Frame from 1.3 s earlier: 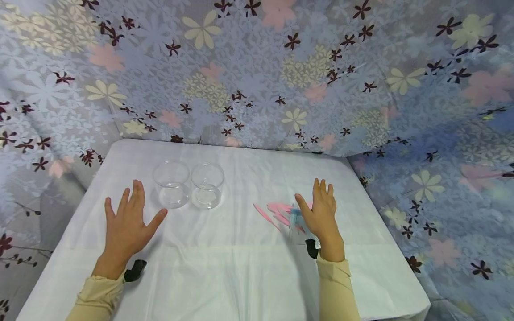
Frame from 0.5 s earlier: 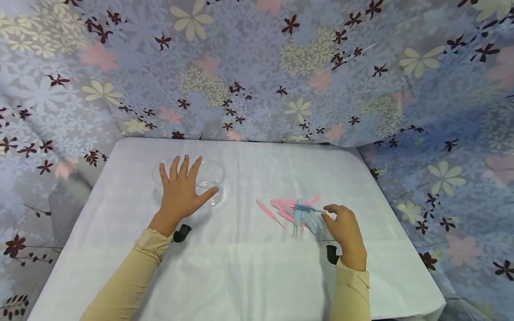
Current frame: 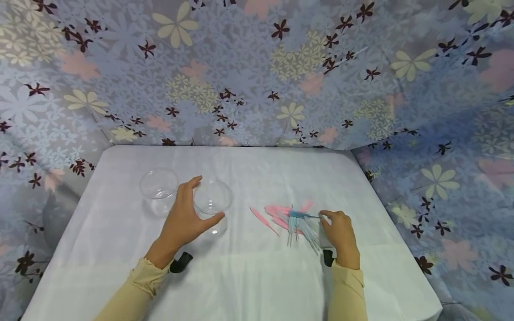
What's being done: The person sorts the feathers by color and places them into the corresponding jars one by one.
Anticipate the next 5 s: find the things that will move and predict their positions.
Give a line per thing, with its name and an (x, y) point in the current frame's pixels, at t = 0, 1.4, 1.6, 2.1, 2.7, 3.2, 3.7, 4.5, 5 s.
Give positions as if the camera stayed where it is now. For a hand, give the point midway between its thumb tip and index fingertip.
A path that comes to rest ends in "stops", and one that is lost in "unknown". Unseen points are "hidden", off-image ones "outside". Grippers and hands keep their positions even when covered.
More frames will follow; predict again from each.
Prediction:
clear plastic jar: (212, 206) (220, 222) stops
darker blue feather: (300, 215) (269, 194) (245, 198) (221, 217) (217, 224) (220, 227) stops
left hand: (219, 196) (226, 213) stops
right hand: (326, 215) (297, 191) (273, 193) (239, 208) (230, 216) (251, 214) (301, 236) (312, 232) (330, 224)

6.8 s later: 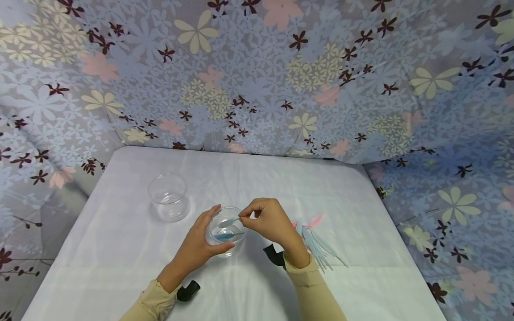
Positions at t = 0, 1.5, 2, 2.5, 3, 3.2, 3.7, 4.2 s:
light blue feather: (325, 245) (325, 245) (325, 245) (325, 245) (329, 244) (329, 244) (328, 244) (334, 233)
right hand: (247, 217) (249, 219) (342, 233) (347, 254) (347, 258) (346, 258) (346, 259) (348, 251)

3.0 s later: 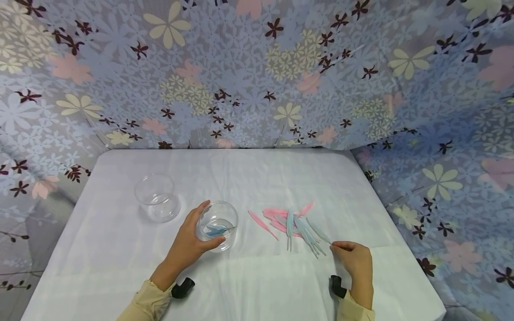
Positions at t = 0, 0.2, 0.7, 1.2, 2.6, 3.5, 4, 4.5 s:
light blue feather: (317, 231) (318, 231) (317, 231) (323, 220) (229, 213) (213, 225) (212, 227) (215, 229)
right hand: (338, 244) (337, 244) (337, 245) (339, 237) (257, 211) (229, 221) (227, 222) (254, 212)

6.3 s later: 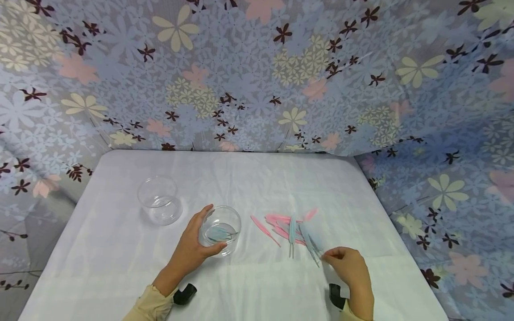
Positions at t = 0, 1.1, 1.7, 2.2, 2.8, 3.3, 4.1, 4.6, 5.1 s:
light blue feather: (310, 239) (259, 197) (218, 228) (215, 231) stops
right hand: (330, 255) (286, 207) (240, 225) (232, 228) (231, 228) (229, 228) (321, 244) (320, 262) (324, 260)

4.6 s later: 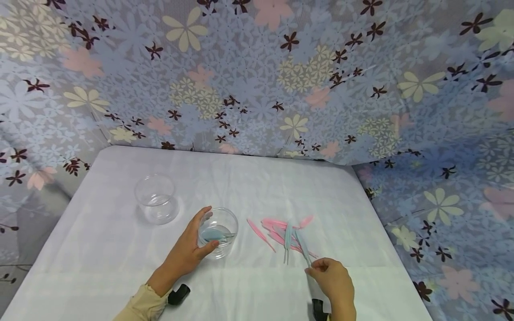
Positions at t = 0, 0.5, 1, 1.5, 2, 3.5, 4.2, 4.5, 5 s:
light blue feather: (303, 244) (302, 243) (304, 210) (228, 224) (212, 232) (216, 234) stops
right hand: (316, 268) (319, 267) (320, 230) (259, 223) (229, 222) (248, 219) (326, 248) (322, 254) (291, 256)

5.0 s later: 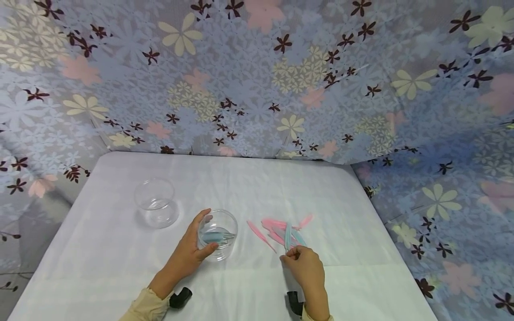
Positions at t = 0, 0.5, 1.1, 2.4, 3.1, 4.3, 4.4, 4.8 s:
light blue feather: (288, 236) (289, 237) (286, 237) (263, 207) (219, 226) (212, 233) stops
right hand: (290, 256) (293, 259) (295, 259) (291, 213) (241, 222) (226, 229) (226, 229) (274, 225)

